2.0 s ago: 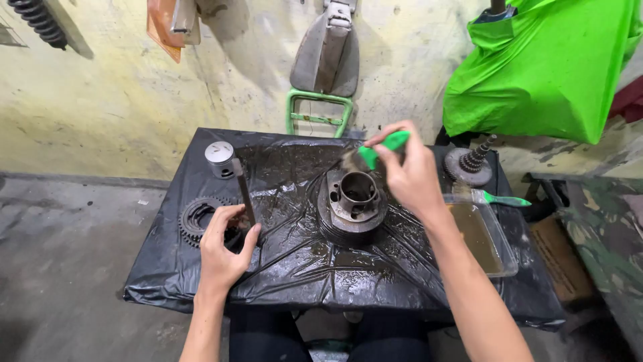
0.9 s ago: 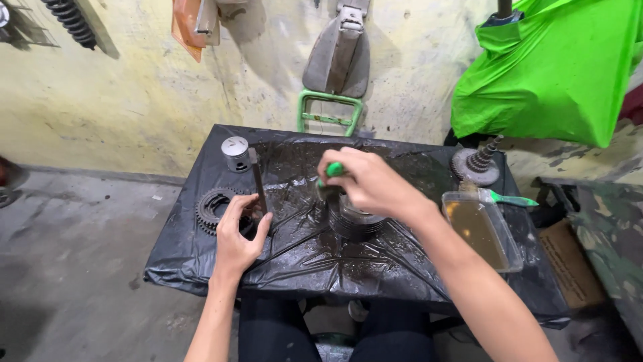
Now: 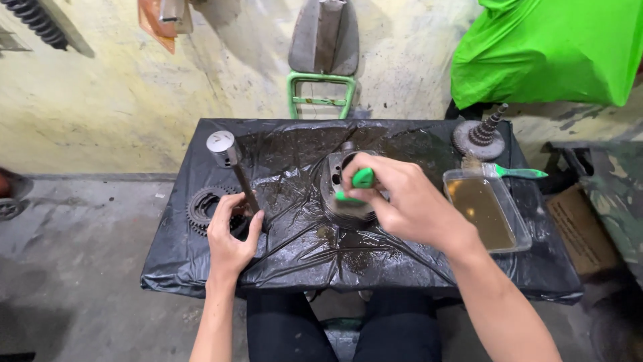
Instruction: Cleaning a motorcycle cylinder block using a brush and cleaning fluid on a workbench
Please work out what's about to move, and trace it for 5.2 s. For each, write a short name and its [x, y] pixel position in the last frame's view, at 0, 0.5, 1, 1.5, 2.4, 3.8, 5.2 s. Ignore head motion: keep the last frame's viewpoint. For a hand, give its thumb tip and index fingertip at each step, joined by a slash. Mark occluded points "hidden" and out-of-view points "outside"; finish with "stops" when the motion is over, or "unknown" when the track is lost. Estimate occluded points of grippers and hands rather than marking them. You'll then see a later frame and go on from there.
green-handled paintbrush: [355, 188] [350, 183] [363, 190] [380, 202] [363, 205] [423, 215] [324, 140]
right hand: [347, 189]/[345, 189] [353, 184]/[350, 183] [368, 191]/[366, 189] [387, 204]/[386, 204] [373, 212]/[371, 212] [435, 214]/[446, 215] [321, 140]/[318, 137]

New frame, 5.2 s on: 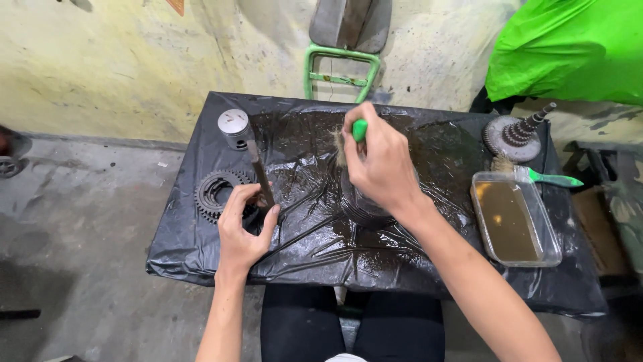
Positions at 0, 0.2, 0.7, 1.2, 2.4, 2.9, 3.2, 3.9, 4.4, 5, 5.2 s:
green-handled paintbrush: [355, 135] [358, 168] [363, 177] [363, 193] [442, 247] [475, 239] [447, 233] [473, 179] [468, 156] [391, 113] [376, 126]
right hand: [349, 134]/[348, 131] [353, 168]/[353, 162] [360, 173]/[359, 168] [362, 189]/[361, 189] [452, 252]/[469, 257] [496, 236]/[511, 248] [468, 225]/[482, 233] [501, 165]/[513, 164] [489, 137]/[500, 140] [399, 89]/[411, 89] [379, 106]/[386, 102]

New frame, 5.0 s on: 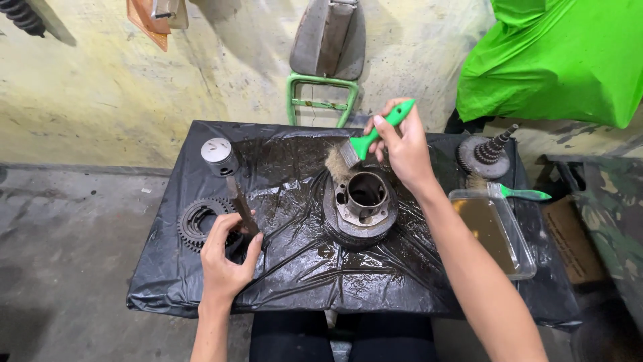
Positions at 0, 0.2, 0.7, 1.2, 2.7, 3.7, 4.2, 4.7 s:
green-handled paintbrush: [370, 138] [355, 152] [390, 207] [440, 238] [445, 205] [445, 212] [440, 202] [444, 206]
right hand: [376, 116]/[387, 116] [357, 134]/[364, 130] [398, 201]/[406, 199] [453, 245]/[469, 260] [467, 202]/[481, 206] [470, 208]/[483, 211] [457, 200]/[473, 203] [465, 205]/[480, 210]

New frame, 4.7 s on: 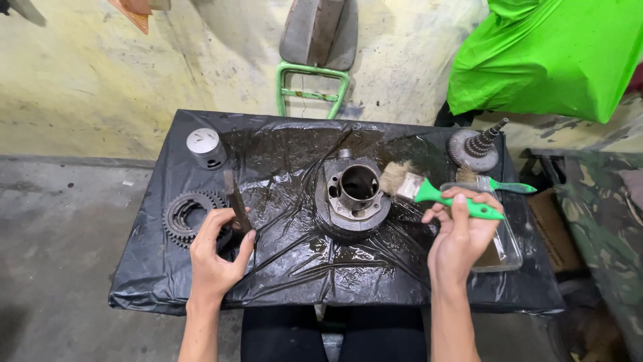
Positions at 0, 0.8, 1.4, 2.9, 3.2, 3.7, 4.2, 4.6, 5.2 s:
green-handled paintbrush: [438, 196] [390, 252] [409, 261] [379, 249] [347, 236] [349, 235] [384, 239] [388, 240] [389, 245]
right hand: [459, 195]/[473, 200] [397, 254]/[425, 262] [414, 261]/[437, 275] [402, 266]/[382, 273] [368, 255]/[347, 261] [370, 253]/[348, 261] [399, 254]/[385, 263] [402, 254]/[395, 264] [402, 260]/[397, 269]

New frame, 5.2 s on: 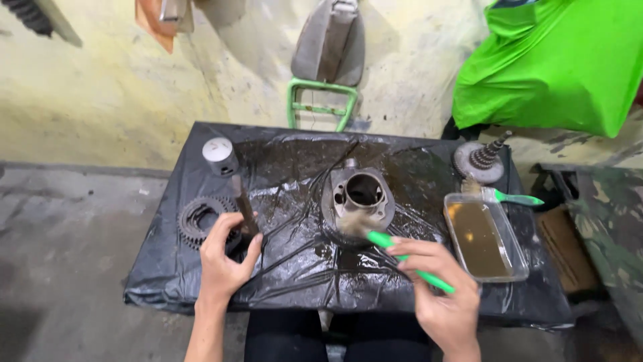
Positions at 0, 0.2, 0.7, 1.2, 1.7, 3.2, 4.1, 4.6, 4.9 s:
green-handled paintbrush: [390, 247] [362, 248] [384, 260] [390, 260] [383, 259] [315, 206] [316, 229] [333, 242] [397, 258]
right hand: [402, 262]/[397, 271] [377, 267]/[363, 277] [399, 278]/[382, 285] [404, 279]/[388, 289] [401, 280]/[382, 290] [317, 241]/[297, 223] [302, 261]/[295, 233] [332, 255]/[330, 254] [413, 268]/[420, 269]

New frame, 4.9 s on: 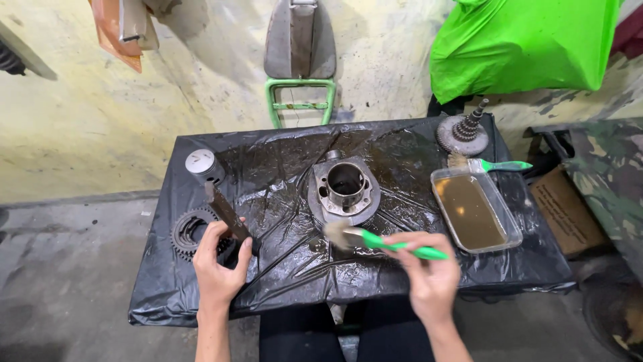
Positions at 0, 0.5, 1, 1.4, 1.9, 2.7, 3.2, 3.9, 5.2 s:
green-handled paintbrush: [383, 242] [387, 238] [392, 235] [397, 246] [425, 229] [427, 205] [382, 164] [355, 140] [363, 113]
right hand: [399, 250]/[406, 249] [401, 240]/[408, 236] [404, 234]/[421, 235] [398, 247]/[417, 252] [429, 230]/[448, 236] [438, 206]/[455, 201] [402, 181]/[395, 179] [363, 140]/[363, 134] [372, 91]/[380, 85]

